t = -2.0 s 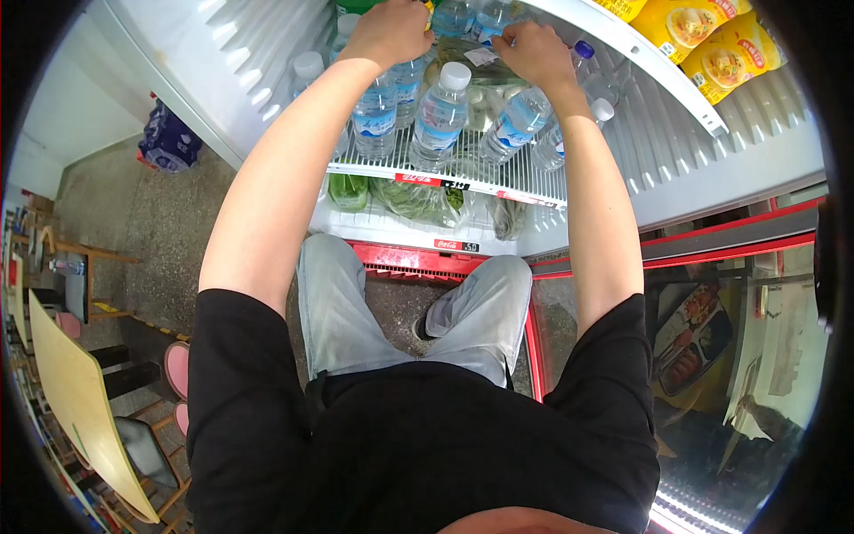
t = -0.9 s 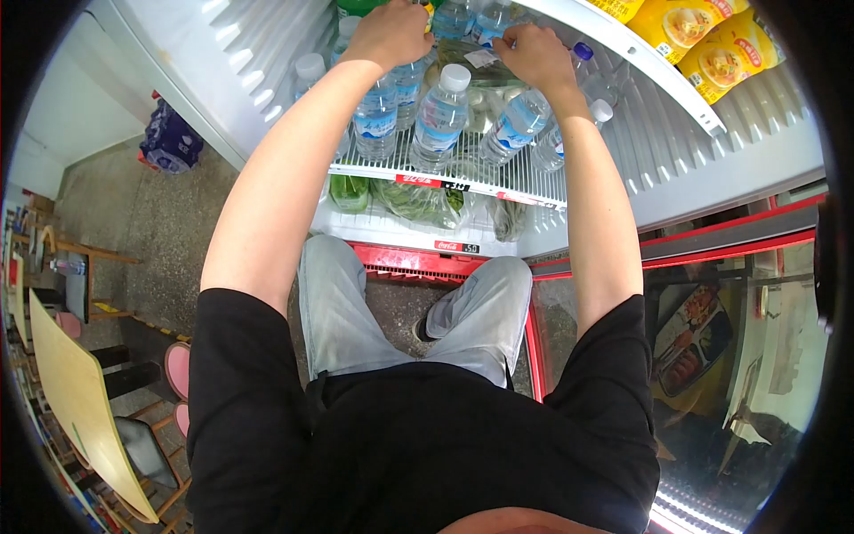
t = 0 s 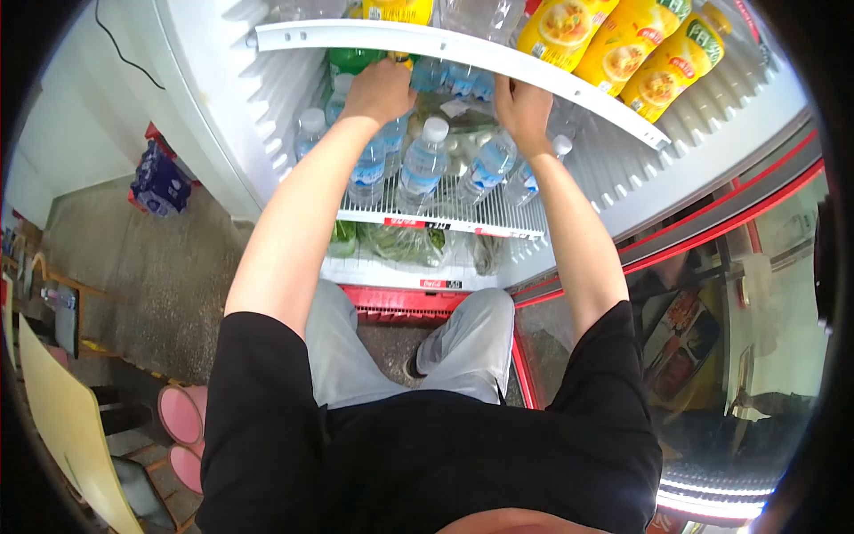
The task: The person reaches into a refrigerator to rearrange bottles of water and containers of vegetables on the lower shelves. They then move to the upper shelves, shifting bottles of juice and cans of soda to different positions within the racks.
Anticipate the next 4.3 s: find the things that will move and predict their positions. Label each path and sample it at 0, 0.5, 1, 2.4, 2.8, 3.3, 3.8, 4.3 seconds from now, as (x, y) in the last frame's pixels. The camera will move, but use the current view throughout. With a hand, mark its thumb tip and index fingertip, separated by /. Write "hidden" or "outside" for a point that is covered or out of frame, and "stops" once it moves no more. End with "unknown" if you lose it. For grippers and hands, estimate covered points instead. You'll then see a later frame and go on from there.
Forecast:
clear water bottle with blue label and white cap: (423, 166) (423, 166) (423, 166) (423, 166) (423, 166) (425, 170) (476, 177) (477, 176)
clear water bottle with blue label and white cap: (490, 164) (488, 165) (495, 166) (510, 168) stops
left hand: (409, 90)/(397, 88) (407, 91)/(398, 83) (406, 92)/(397, 85) (419, 73)/(396, 78) (443, 76)/(426, 74) (463, 139)/(438, 129) (508, 149)/(492, 133) (452, 83)/(442, 65)
right hand: (497, 67)/(504, 75) (493, 126)/(511, 121) (503, 127)/(522, 117) (523, 126)/(542, 131) stops

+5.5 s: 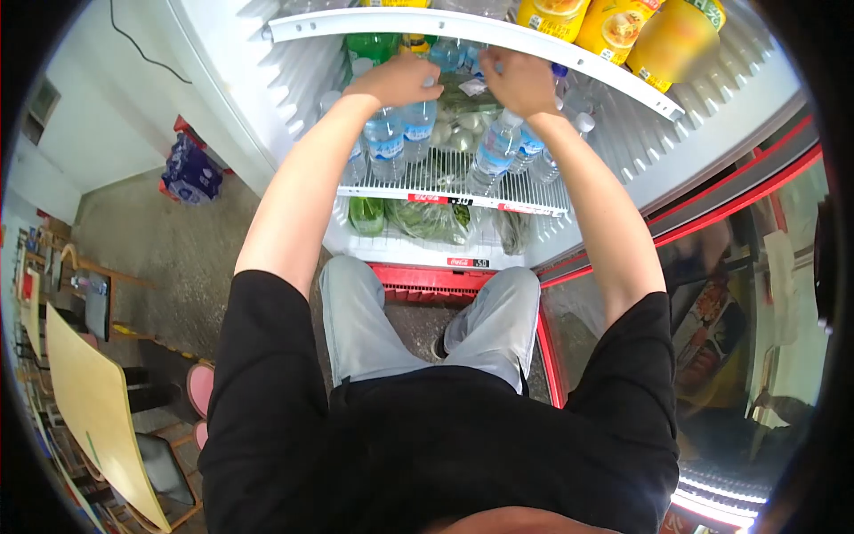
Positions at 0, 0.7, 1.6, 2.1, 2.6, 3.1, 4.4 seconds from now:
clear water bottle with blue label and white cap: (419, 120) (434, 130) stops
left hand: (441, 93)/(432, 81) (456, 112)/(434, 94) (456, 109)/(434, 97) (458, 111)/(436, 96) (456, 112)/(435, 97) (463, 113)/(437, 98) (458, 61)/(443, 74)
right hand: (482, 56)/(491, 57) (439, 76)/(442, 86) (429, 84)/(459, 95) (429, 87)/(456, 93) (429, 87)/(457, 94) (429, 87)/(459, 94) (434, 108)/(453, 96)

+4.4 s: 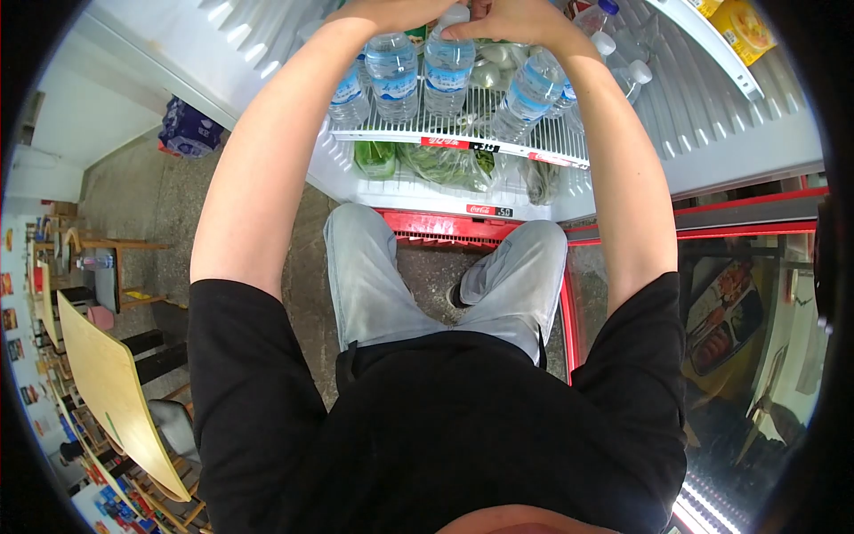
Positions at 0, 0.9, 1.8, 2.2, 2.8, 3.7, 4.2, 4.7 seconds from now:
clear water bottle with blue label and white cap: (448, 67) (448, 67) (452, 65) (460, 65) (473, 73) stops
clear water bottle with blue label and white cap: (392, 76) (392, 76) (392, 76) (392, 76) (392, 76) (396, 72) (425, 63) (424, 58)
clear water bottle with blue label and white cap: hidden hidden hidden hidden hidden hidden (386, 56) (371, 42)
left hand: outside outside outside outside/(444, 3) outside/(436, 2) (425, 39)/(394, 27) (449, 21)/(425, 13) outside
right hand: (453, 34)/(478, 21) (451, 35)/(457, 8) (452, 30)/outside (455, 28)/outside (461, 35)/(471, 22) (464, 18)/(471, 17) (461, 13)/(474, 14) (453, 12)/(480, 18)

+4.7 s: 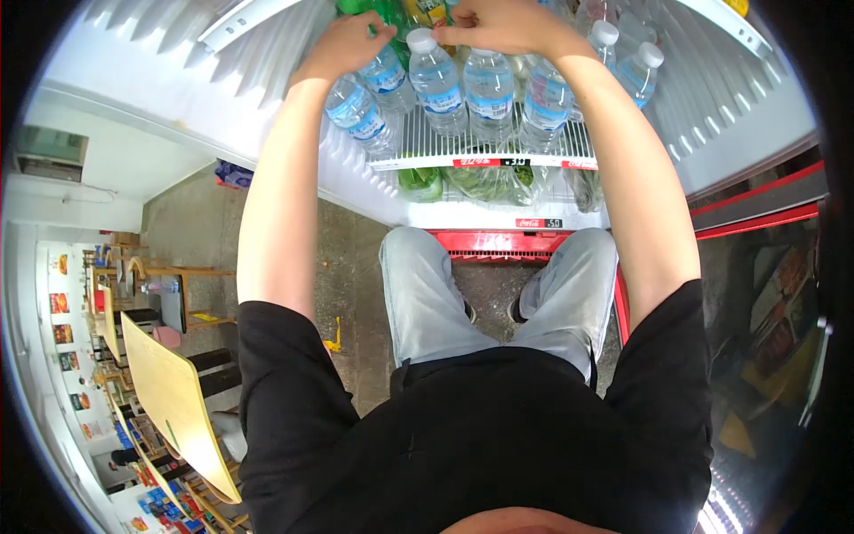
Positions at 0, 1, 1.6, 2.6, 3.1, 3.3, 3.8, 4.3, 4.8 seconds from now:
clear water bottle with blue label and white cap: (436, 83) (436, 83) (436, 83) (437, 82) (434, 83) (432, 83) (419, 64) stops
left hand: (393, 28)/(379, 19) (396, 24)/(381, 18) (408, 50)/(397, 39) (418, 58)/(400, 45) (435, 57)/(414, 40) (425, 60)/(409, 44) (412, 36)/(390, 25) (378, 30)/(370, 27) (378, 38)/(364, 35)

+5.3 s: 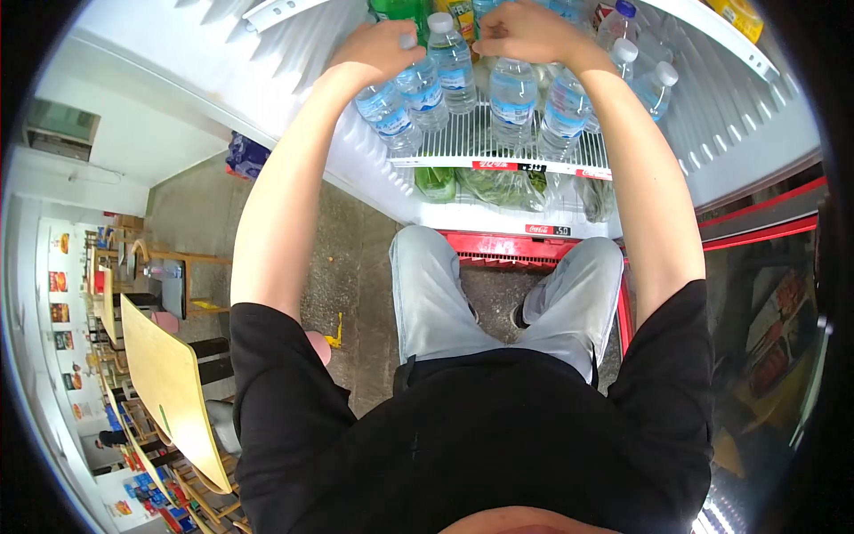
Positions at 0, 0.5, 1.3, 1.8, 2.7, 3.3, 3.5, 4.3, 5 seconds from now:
clear water bottle with blue label and white cap: (451, 64) (451, 64) (451, 66) (452, 70) (460, 77) (472, 94) stops
clear water bottle with blue label and white cap: (420, 85) (434, 105) (427, 111) stops
left hand: (423, 52)/(409, 39) (434, 70)/(420, 47) (458, 2)/(439, 3) (472, 29)/(451, 17) (464, 29)/(456, 30) (481, 35)/(457, 39) (481, 41)/(459, 44) (487, 50)/(462, 52) (487, 57)/(457, 59)
right hand: (481, 49)/(490, 40) (481, 50)/(489, 43) (468, 36)/(487, 41) (471, 46)/(490, 46) (487, 51)/(496, 42) (493, 48)/(495, 44) (497, 49)/(501, 46) (491, 31)/(498, 33) (490, 37)/(502, 34)

